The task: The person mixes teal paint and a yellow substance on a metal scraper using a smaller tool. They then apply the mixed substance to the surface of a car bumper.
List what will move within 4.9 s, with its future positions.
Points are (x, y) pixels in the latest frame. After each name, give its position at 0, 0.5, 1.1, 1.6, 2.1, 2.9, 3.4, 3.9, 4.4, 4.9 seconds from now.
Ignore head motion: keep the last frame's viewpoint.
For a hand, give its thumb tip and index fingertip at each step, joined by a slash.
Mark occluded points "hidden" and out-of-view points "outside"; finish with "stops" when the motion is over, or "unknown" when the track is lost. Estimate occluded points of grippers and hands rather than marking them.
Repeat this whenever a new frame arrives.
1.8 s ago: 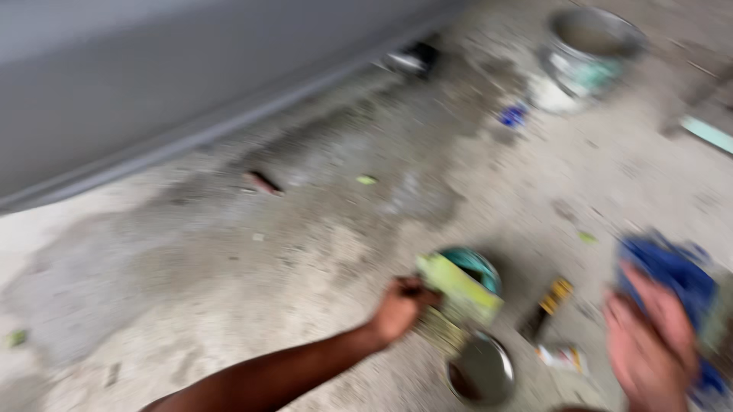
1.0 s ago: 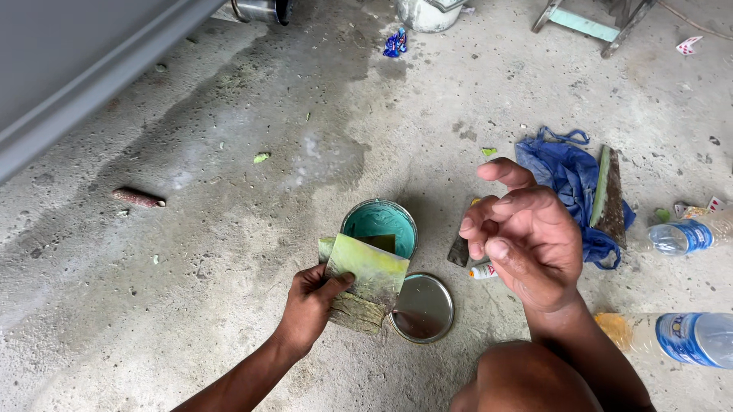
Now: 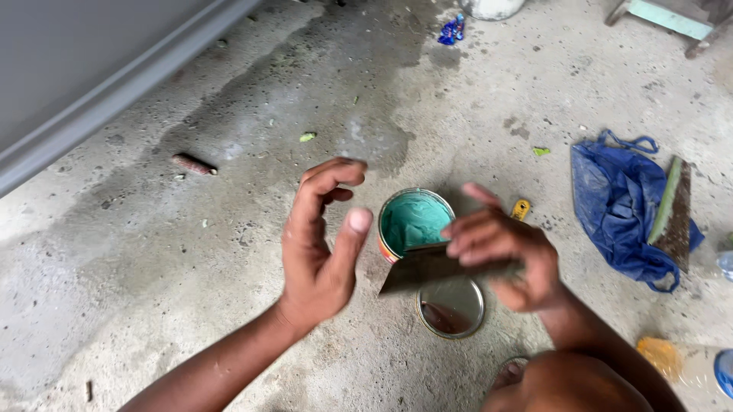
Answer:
wide metal scraper with folded edge: (429, 269) (379, 351) (368, 349) (359, 363) (350, 378) (358, 360) (355, 359) (355, 363) (354, 369) (361, 343)
left hand: (360, 213)/(358, 175) (389, 250)/(403, 241) (376, 257)/(385, 251) (380, 276)/(372, 267) (373, 280)/(375, 263) (345, 264)/(343, 281) (357, 273)/(369, 265) (359, 279)/(361, 277) (367, 276)/(367, 271) (321, 272)/(317, 275)
right hand: (482, 267)/(469, 265) (403, 329)/(402, 324) (397, 327)/(396, 337) (381, 339)/(388, 351) (374, 371)/(369, 364) (395, 337)/(377, 351) (385, 341)/(375, 349) (381, 343)/(377, 352) (385, 352)/(369, 359) (402, 325)/(380, 333)

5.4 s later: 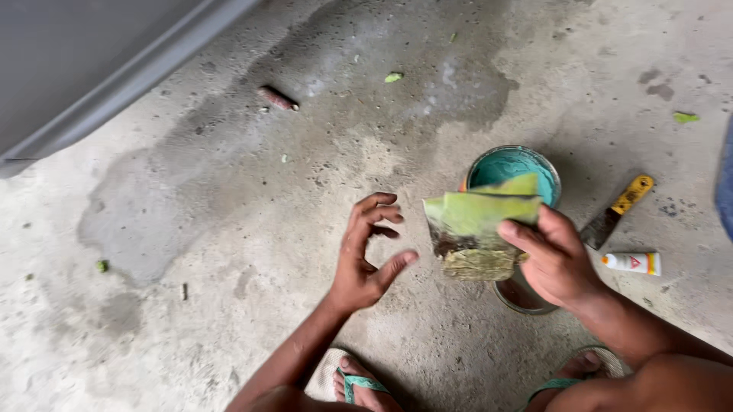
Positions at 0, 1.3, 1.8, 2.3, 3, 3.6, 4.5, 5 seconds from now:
small metal scraper with wrapped grip: (486, 232) (468, 215) (465, 229) (454, 246) (453, 232) (448, 226) (437, 242) (438, 242)
wide metal scraper with folded edge: (436, 225) (408, 225) (392, 214) (400, 222) (391, 224) (389, 243) stops
left hand: (416, 250)/(399, 217) (390, 232)/(412, 244) (373, 236)/(392, 243) (399, 245)/(407, 250) (388, 238)/(394, 245) (386, 248)/(390, 253) (409, 256)/(403, 246) (413, 253)/(409, 243)
right hand: (501, 226)/(493, 201) (481, 211)/(480, 192) (476, 221)/(468, 200) (465, 234)/(459, 218) (460, 221)/(459, 205) (457, 215)/(452, 202) (439, 213)/(442, 228) (442, 213)/(446, 228)

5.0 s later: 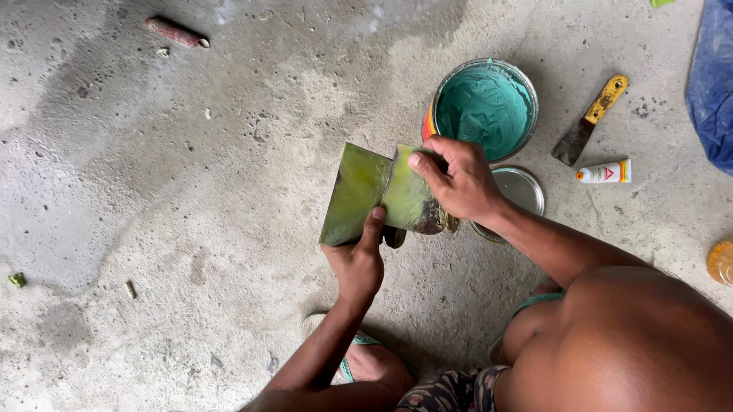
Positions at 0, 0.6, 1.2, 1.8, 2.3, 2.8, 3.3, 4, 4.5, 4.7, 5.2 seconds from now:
small metal scraper with wrapped grip: (415, 191) (408, 193) (411, 196) (406, 212) (355, 181) (378, 165) (391, 139) (541, 47) (470, 120) (458, 126) (473, 113)
wide metal scraper with folded edge: (356, 195) (351, 194) (356, 198) (369, 220) (343, 221) (359, 242) (340, 230) (334, 237) (336, 227) (340, 228) (349, 217)
left hand: (386, 208)/(380, 197) (386, 210)/(375, 199) (386, 213)/(381, 204) (387, 232)/(387, 224) (340, 220)/(338, 218) (333, 230)/(332, 216) (331, 233)/(332, 220) (329, 242)/(325, 231) (333, 231)/(328, 221) (337, 232)/(332, 224) (338, 221)/(339, 214)
right hand: (416, 155)/(422, 173) (405, 160)/(415, 176) (408, 164)/(417, 179) (395, 180)/(405, 192) (400, 167)/(369, 179) (385, 151)/(374, 127) (417, 145)/(412, 131) (559, 71)/outside (485, 120)/(456, 113) (469, 130)/(459, 134) (491, 109)/(470, 115)

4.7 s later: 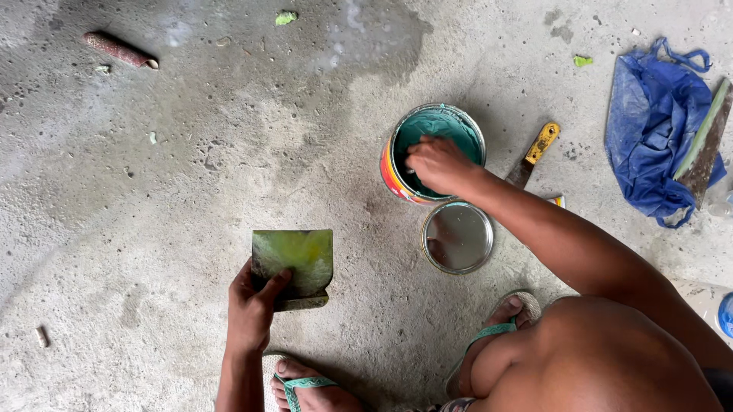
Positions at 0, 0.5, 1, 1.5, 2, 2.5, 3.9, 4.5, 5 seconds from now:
small metal scraper with wrapped grip: (412, 164) (425, 155) (472, 149) (438, 209) (444, 180) (497, 185) (496, 172) (491, 162) (473, 151)
wide metal scraper with folded edge: (293, 267) (302, 256) (379, 235) (379, 234) (396, 248) (386, 240) (375, 234) (346, 221) (411, 244)
left hand: (289, 271)/(285, 262) (291, 260)/(292, 252) (369, 250)/(363, 217) (387, 247)/(383, 216) (380, 262)/(382, 232) (379, 249)/(371, 233) (360, 250)/(353, 216) (329, 240)/(323, 210) (392, 257)/(391, 217)
right hand: (422, 168)/(413, 171) (441, 152)/(423, 156) (508, 160)/(491, 150) (482, 223)/(456, 240) (481, 183)/(450, 208) (525, 192)/(520, 170) (517, 187)/(526, 166) (505, 166)/(499, 127) (486, 136)/(490, 105)

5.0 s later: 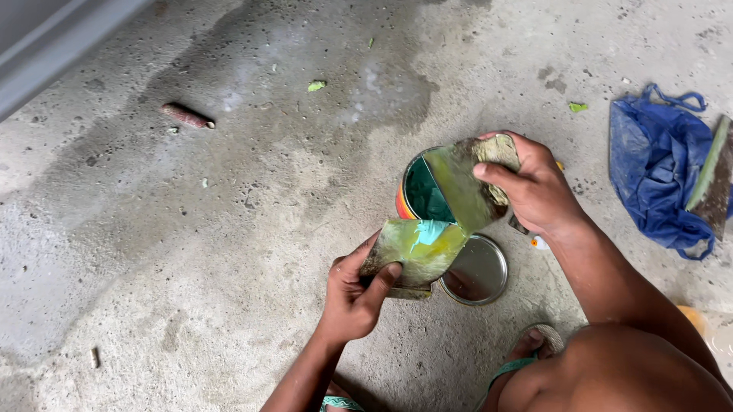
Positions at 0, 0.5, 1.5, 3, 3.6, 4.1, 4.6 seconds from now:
small metal scraper with wrapped grip: (467, 181) (485, 192) (432, 205) (433, 197) (434, 189) (430, 201) (412, 207)
wide metal scraper with folded edge: (413, 255) (382, 241) (411, 264) (299, 230) (318, 233) (382, 239) (380, 249)
left hand: (398, 266)/(397, 233) (372, 249)/(366, 231) (407, 263)/(394, 217) (298, 250)/(279, 228) (314, 248)/(299, 227) (377, 252)/(370, 226) (377, 259)/(372, 242)
right hand: (476, 167)/(478, 143) (490, 193)/(479, 186) (441, 206)/(444, 192) (451, 199)/(432, 197) (448, 184)/(434, 188) (463, 210)/(450, 210) (447, 212)/(420, 224)

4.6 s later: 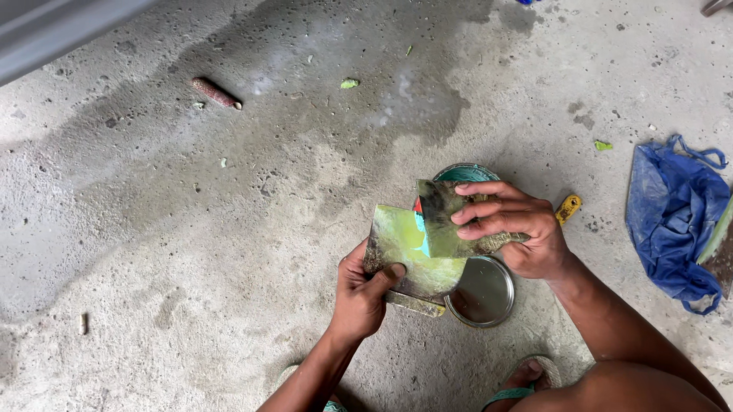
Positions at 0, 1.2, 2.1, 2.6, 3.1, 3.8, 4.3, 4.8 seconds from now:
small metal scraper with wrapped grip: (454, 220) (499, 219) (507, 227) (499, 234) (494, 217) (523, 208) (515, 182) (508, 199)
wide metal scraper with folded edge: (410, 257) (403, 254) (388, 252) (406, 257) (398, 255) (383, 236) (424, 264) (385, 234)
left hand: (406, 267)/(404, 249) (390, 266)/(388, 236) (375, 264)/(369, 234) (392, 261)/(386, 257) (386, 259)/(379, 250) (367, 250)/(365, 230) (404, 276)/(412, 251) (375, 246)/(371, 232)
right hand: (489, 231)/(462, 238) (522, 236)/(490, 214) (519, 240)/(508, 220) (505, 247)/(494, 226) (512, 234)/(506, 211) (546, 216)/(525, 187) (528, 180)/(526, 164) (519, 210)/(513, 203)

